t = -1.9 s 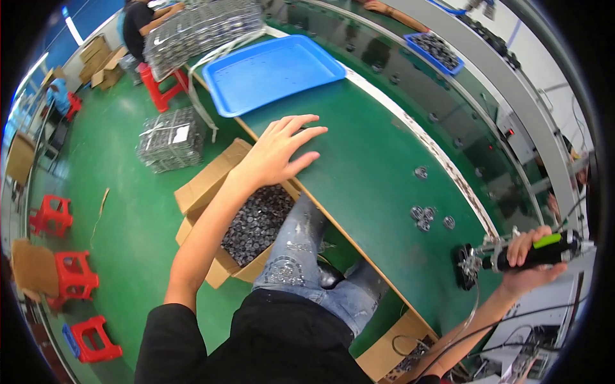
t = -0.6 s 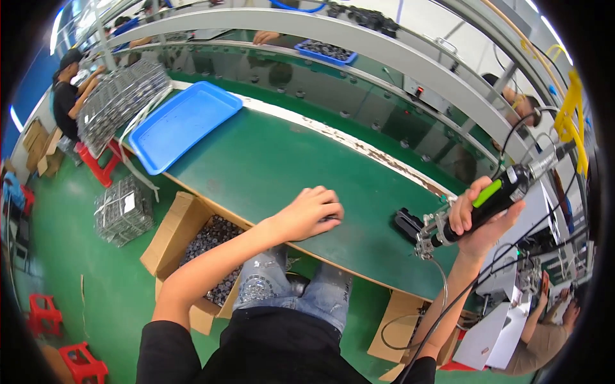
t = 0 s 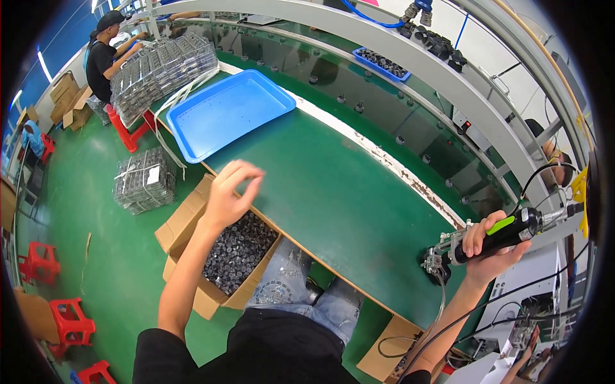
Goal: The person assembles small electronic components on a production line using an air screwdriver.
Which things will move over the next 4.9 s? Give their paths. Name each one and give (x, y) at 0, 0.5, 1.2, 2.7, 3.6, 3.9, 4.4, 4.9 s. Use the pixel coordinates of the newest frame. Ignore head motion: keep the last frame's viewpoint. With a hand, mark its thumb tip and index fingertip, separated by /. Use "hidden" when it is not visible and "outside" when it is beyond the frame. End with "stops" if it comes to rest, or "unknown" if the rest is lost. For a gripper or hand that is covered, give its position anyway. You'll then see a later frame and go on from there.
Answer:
black and green air screwdriver: (500, 233) (486, 192) (485, 181) (480, 210) stops
small round electronic component: hidden hidden (350, 104) (407, 241) (391, 252) (385, 241) (370, 225) (362, 203)
left hand: (260, 179)/(260, 175) (350, 109)/(341, 99) (351, 108)/(346, 105) (399, 254)/(421, 225) (381, 263)/(400, 240) (380, 252)/(393, 227) (360, 232)/(370, 214) (352, 220)/(363, 193)
right hand: (534, 245)/(487, 225) (516, 230)/(474, 202) (521, 218)/(478, 192) (412, 245)/(424, 232) (395, 254)/(407, 251) (387, 243)/(399, 237) (370, 237)/(379, 230) (366, 211)/(379, 198)

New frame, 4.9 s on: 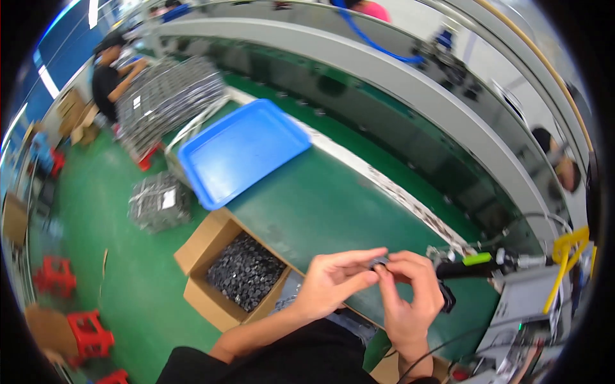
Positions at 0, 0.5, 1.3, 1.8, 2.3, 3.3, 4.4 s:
black and green air screwdriver: (476, 266) (476, 266) (478, 252) (474, 246) (466, 240) (462, 234) (469, 244)
small round electronic component: (379, 263) (385, 237) (397, 227) (397, 233) (398, 235) (396, 235) (395, 248)
left hand: (370, 277)/(380, 252) (372, 244)/(378, 231) (392, 241)/(398, 238) (388, 246)/(384, 244) (389, 250)/(385, 247) (390, 250)/(389, 249) (389, 272)/(398, 259)
right hand: (382, 270)/(394, 263) (444, 305)/(480, 296) (482, 253)/(478, 255) (490, 245)/(482, 246) (478, 240)/(474, 240) (472, 227)/(470, 233) (493, 239)/(481, 237)

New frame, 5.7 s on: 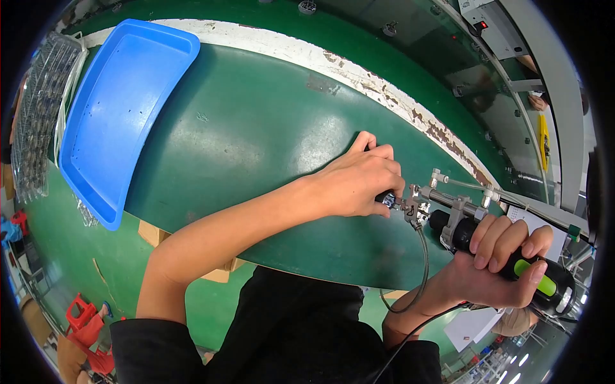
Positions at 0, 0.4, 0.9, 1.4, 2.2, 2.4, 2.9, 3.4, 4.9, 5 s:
black and green air screwdriver: (514, 259) (511, 251) (507, 249) (548, 280) (558, 217) (558, 208) (555, 206) (550, 212) (538, 194) (540, 203)
small round electronic component: hidden (388, 199) (388, 201) (389, 198) (417, 208) stops
small round electronic component: (389, 30) (389, 30) (389, 30) (389, 30) (449, 121) (458, 141) (473, 185) (472, 191) (465, 196) (465, 194)
right hand: (542, 268)/(525, 248) (541, 258)/(523, 236) (527, 239)/(520, 202) (572, 296)/(575, 255) (558, 212)/(544, 194) (559, 202)/(546, 188) (564, 195)/(549, 186) (568, 205)/(544, 196) (564, 178)/(541, 175) (571, 196)/(552, 191)

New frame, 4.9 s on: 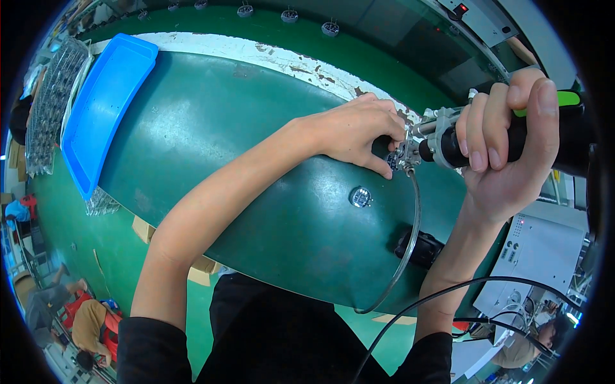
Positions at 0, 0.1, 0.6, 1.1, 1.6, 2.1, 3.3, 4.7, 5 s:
black and green air screwdriver: (524, 137) (531, 155) (528, 162) (532, 162) (533, 161) (531, 161) (564, 183) hidden (528, 143)
small round electronic component: (395, 160) (397, 160) (387, 152) (388, 152) (388, 152) (388, 152) (348, 178) stops
small round electronic component: (330, 29) (330, 29) (330, 29) (330, 29) (330, 29) (330, 29) (330, 29) (389, 167) (389, 168)
left hand: (384, 176)/(384, 149) (384, 174)/(389, 149) (381, 169)/(384, 141) (381, 170)/(384, 142) (382, 169)/(384, 143) (382, 169)/(384, 143) (395, 87)/(386, 67) (369, 179)/(378, 154) (372, 179)/(377, 154)
right hand: (560, 97)/(517, 100) (582, 128)/(546, 122) (572, 134)/(530, 121) (565, 121)/(522, 115) stops

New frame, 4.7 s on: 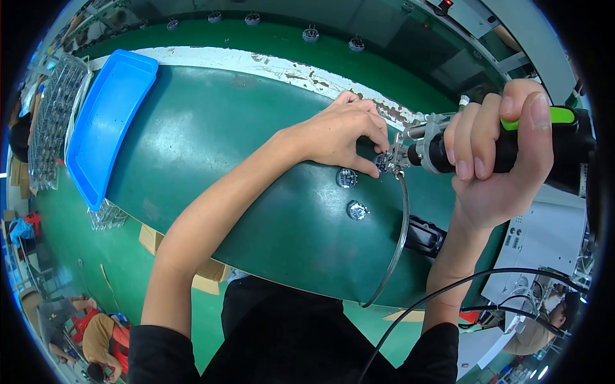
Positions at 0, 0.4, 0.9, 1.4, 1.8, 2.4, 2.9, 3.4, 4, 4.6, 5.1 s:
black and green air screwdriver: hidden (512, 126) (551, 185) (529, 163) (517, 149) (511, 122) (554, 180) (541, 146) (531, 164) (526, 167) (539, 173)
small round electronic component: (382, 162) (383, 163) (380, 158) (378, 156) (377, 155) (377, 156) (349, 185) stops
small round electronic component: (310, 35) (310, 35) (310, 35) (310, 35) (310, 35) (310, 35) (310, 35) (368, 59) (380, 165) stops
left hand: (368, 177)/(375, 153) (370, 177)/(373, 153) (371, 175)/(375, 150) (371, 172)/(372, 147) (372, 173)/(371, 147) (372, 173)/(369, 148) (355, 139)/(358, 114) (374, 67)/(357, 52) (367, 180)/(373, 159) (369, 180)/(372, 159) (376, 172)/(377, 163)

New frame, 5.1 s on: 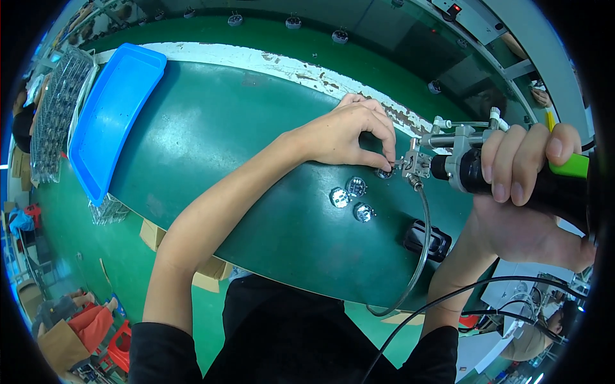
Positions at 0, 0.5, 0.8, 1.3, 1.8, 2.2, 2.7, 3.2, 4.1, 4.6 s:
black and green air screwdriver: (543, 180) (538, 176) (541, 176) (540, 171) (530, 171) (519, 163) (511, 128) (539, 180) (518, 169) (515, 160)
left hand: (383, 174)/(384, 166) (383, 169)/(381, 162) (385, 168)/(383, 159) (389, 165)/(382, 157) (376, 181)/(384, 159) (378, 179)/(378, 158) stops

